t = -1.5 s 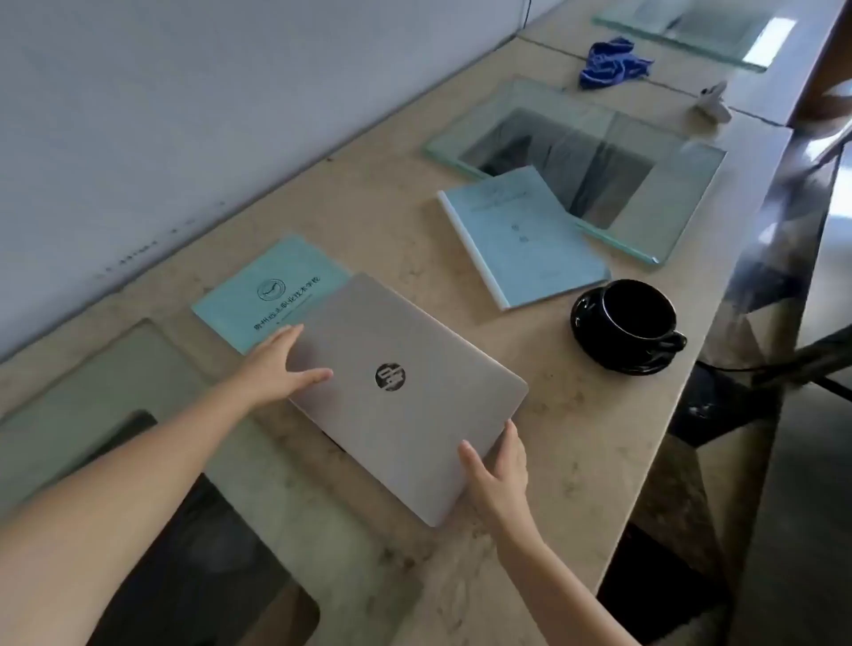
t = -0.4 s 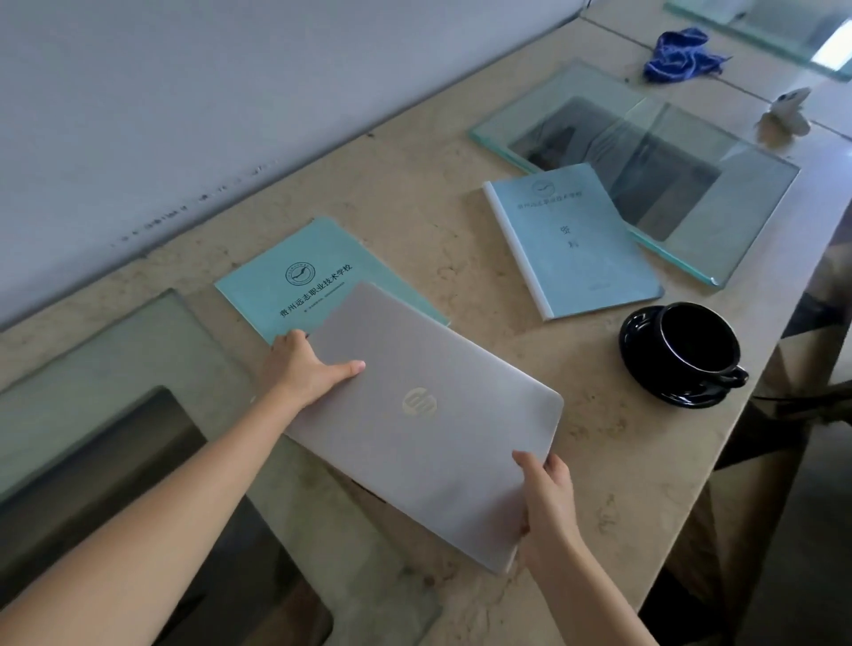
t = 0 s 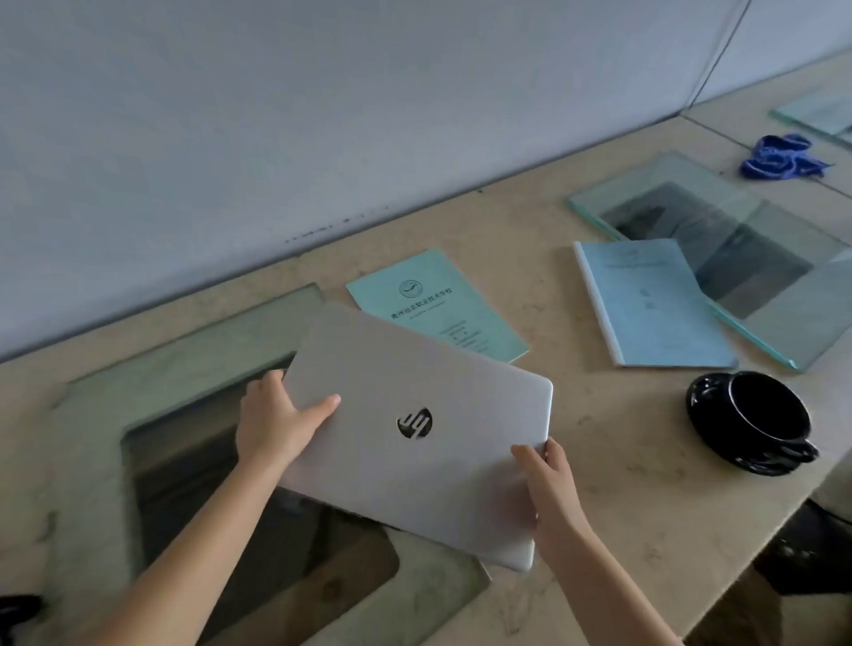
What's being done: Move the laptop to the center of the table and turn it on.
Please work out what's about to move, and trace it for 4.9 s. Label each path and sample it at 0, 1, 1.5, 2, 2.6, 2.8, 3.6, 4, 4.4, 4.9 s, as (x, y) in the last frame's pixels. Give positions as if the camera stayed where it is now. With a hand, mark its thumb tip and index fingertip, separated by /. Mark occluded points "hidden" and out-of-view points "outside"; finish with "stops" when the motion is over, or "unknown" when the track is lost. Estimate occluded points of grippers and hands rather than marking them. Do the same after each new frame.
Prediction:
silver HP laptop: (415, 433) (242, 549) (254, 545) (256, 544) (241, 552) (237, 557) (233, 558) (227, 566) (217, 576) (203, 531)
left hand: (337, 396)/(292, 383) (131, 619)/(88, 620) (144, 608)/(94, 612) (142, 611)/(104, 614) outside outside outside outside outside/(104, 617) outside/(80, 615)
right hand: (513, 453)/(515, 446) (337, 468)/(343, 453) (351, 463)/(357, 449) (344, 475)/(360, 450) outside/(231, 569) (267, 645)/(217, 564) outside/(236, 617) (210, 638)/(178, 587) (143, 546)/(109, 481) (97, 415)/(117, 395)

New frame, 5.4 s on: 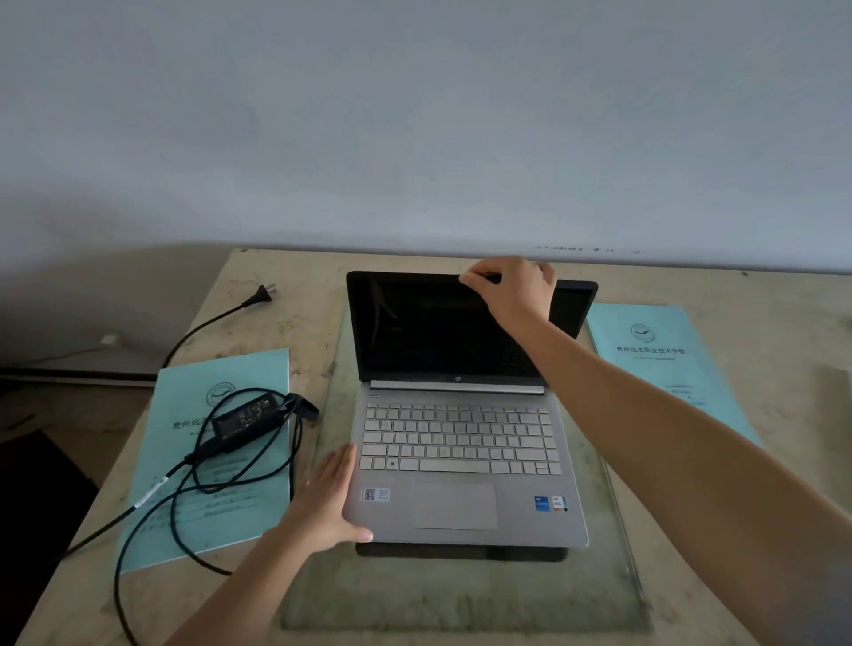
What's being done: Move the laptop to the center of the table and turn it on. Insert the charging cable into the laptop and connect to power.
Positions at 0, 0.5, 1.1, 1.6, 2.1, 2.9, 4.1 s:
black laptop charger with cable: (248, 421) (248, 421) (248, 421) (248, 421) (247, 425) (237, 431) (266, 419)
left hand: (376, 529)/(347, 435) (375, 529)/(348, 437) (375, 529)/(346, 438) (358, 550)/(342, 478) outside (310, 642)/(301, 642) (514, 502)/(512, 502)
right hand: (465, 264)/(467, 273) (463, 251)/(468, 261) (462, 256)/(467, 263) (426, 350)/(425, 317) (315, 577)/(306, 546) (290, 627)/(300, 628) (566, 421)/(552, 408)

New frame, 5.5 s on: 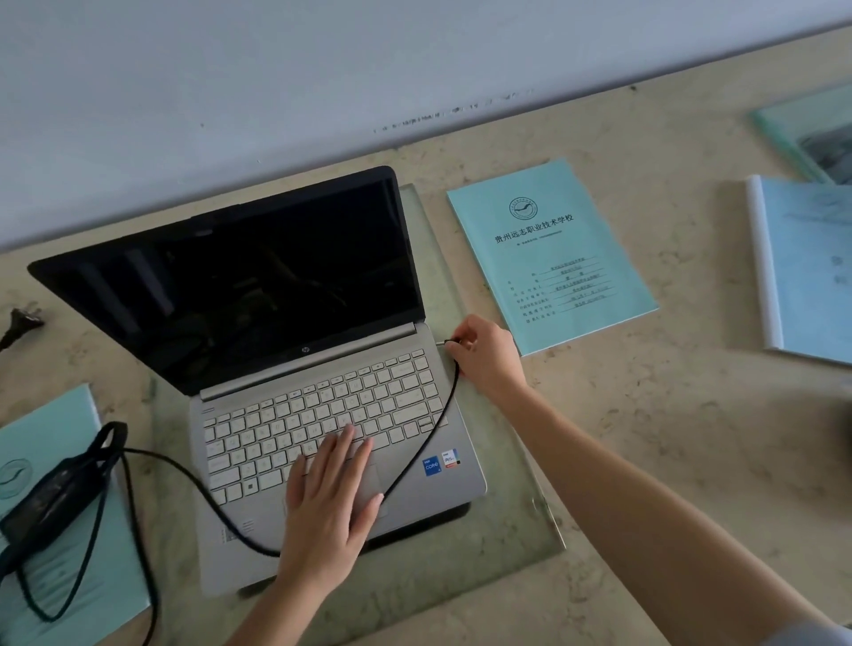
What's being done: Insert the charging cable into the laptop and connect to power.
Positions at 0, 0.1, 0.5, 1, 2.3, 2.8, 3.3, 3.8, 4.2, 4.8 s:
left hand: (376, 488)/(365, 440) (388, 500)/(364, 440) (395, 501)/(364, 442) stops
right hand: (450, 343)/(454, 341) (450, 346)/(455, 344) (452, 355)/(453, 351) (450, 348)/(444, 345) (450, 351)/(451, 347) (458, 350)/(447, 342) (456, 353)/(447, 338) (451, 336)/(444, 326) (450, 333)/(441, 323) (445, 338)/(437, 326)

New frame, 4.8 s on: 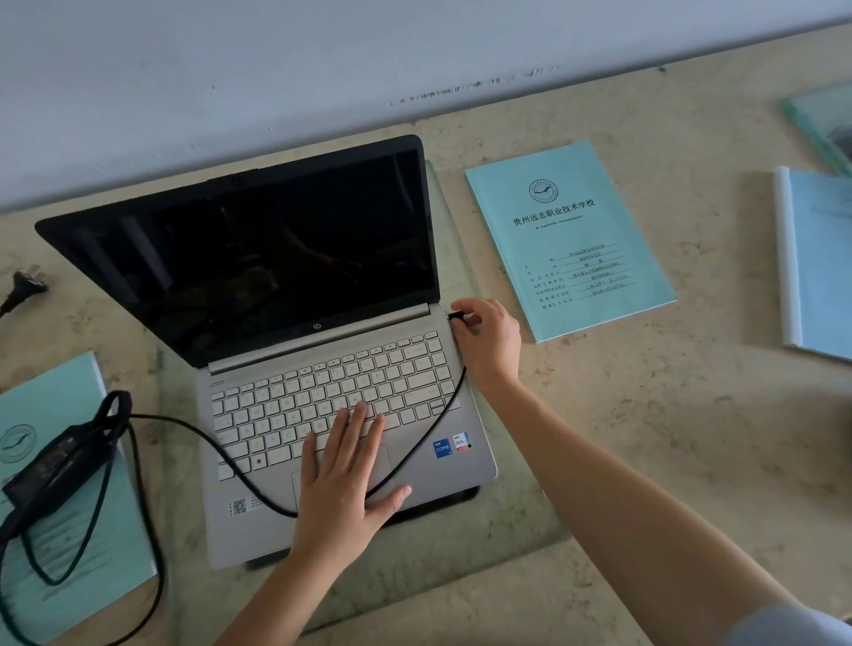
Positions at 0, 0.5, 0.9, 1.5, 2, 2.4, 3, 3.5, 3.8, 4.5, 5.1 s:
black laptop charger with cable: (59, 470) (61, 470) (60, 468) (59, 464) (59, 464) (59, 464) (59, 464) (59, 464) (59, 464) (62, 455) outside
left hand: (406, 484)/(379, 418) (407, 481)/(379, 418) (407, 481)/(377, 418) (322, 540)/(325, 491) outside outside outside outside outside outside/(5, 288) outside
right hand: (459, 320)/(451, 308) (463, 326)/(457, 311) (464, 325)/(457, 311) (390, 441)/(368, 409) (128, 624)/(73, 608) outside outside outside outside outside/(8, 315) outside

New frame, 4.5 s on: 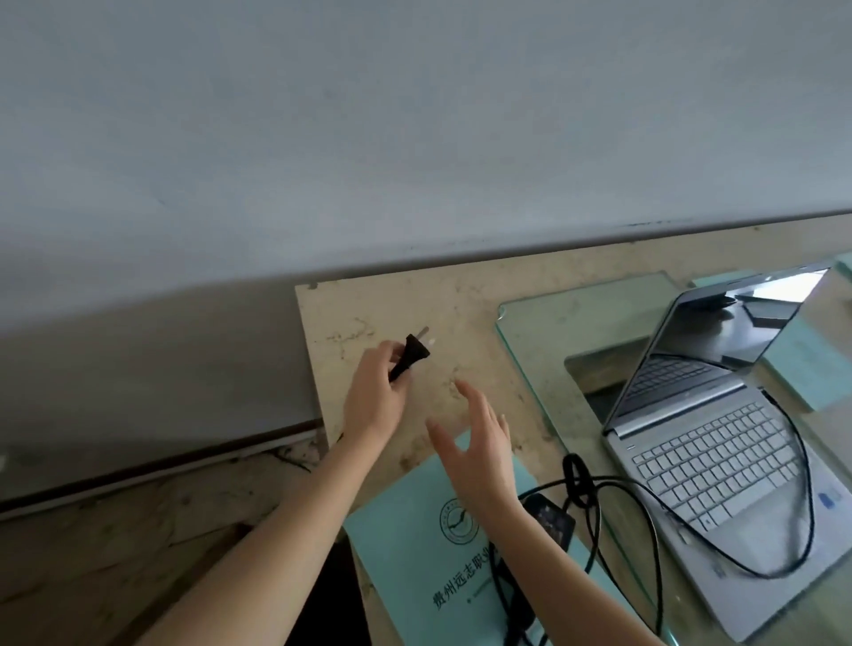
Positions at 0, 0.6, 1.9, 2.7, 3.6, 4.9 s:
black laptop charger with cable: (546, 523) outside outside outside outside outside
left hand: (409, 363)/(407, 350) (181, 475)/(191, 442) outside (5, 506)/(11, 509) (7, 490)/(16, 489) outside
right hand: (431, 415)/(457, 375) (170, 426)/(157, 422) outside (44, 454)/outside (60, 417)/outside (74, 423)/(4, 433)

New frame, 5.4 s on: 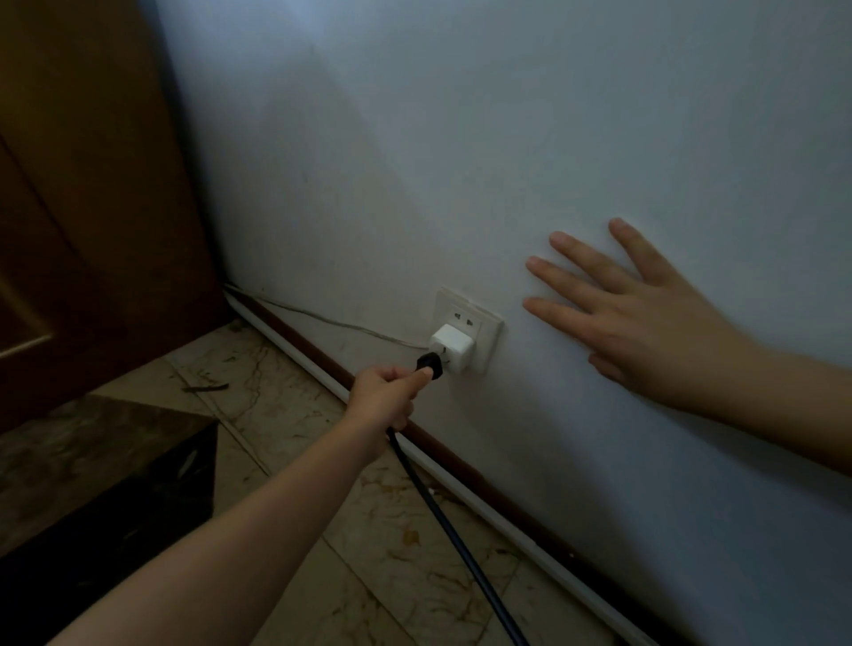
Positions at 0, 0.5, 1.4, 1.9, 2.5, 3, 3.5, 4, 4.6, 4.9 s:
left hand: (429, 371)/(422, 380) (436, 372)/(425, 388) (433, 372)/(426, 389) (432, 369)/(426, 383) (432, 366)/(422, 368) (441, 364)/(436, 381) (444, 364)/(440, 377) (439, 359)/(412, 352) unknown
right hand: (610, 356)/(542, 295) (602, 358)/(542, 296) (614, 385)/(558, 328) (612, 385)/(557, 326) (612, 393)/(555, 327) (613, 386)/(555, 326) (616, 392)/(555, 332) (554, 414)/(517, 309) unknown

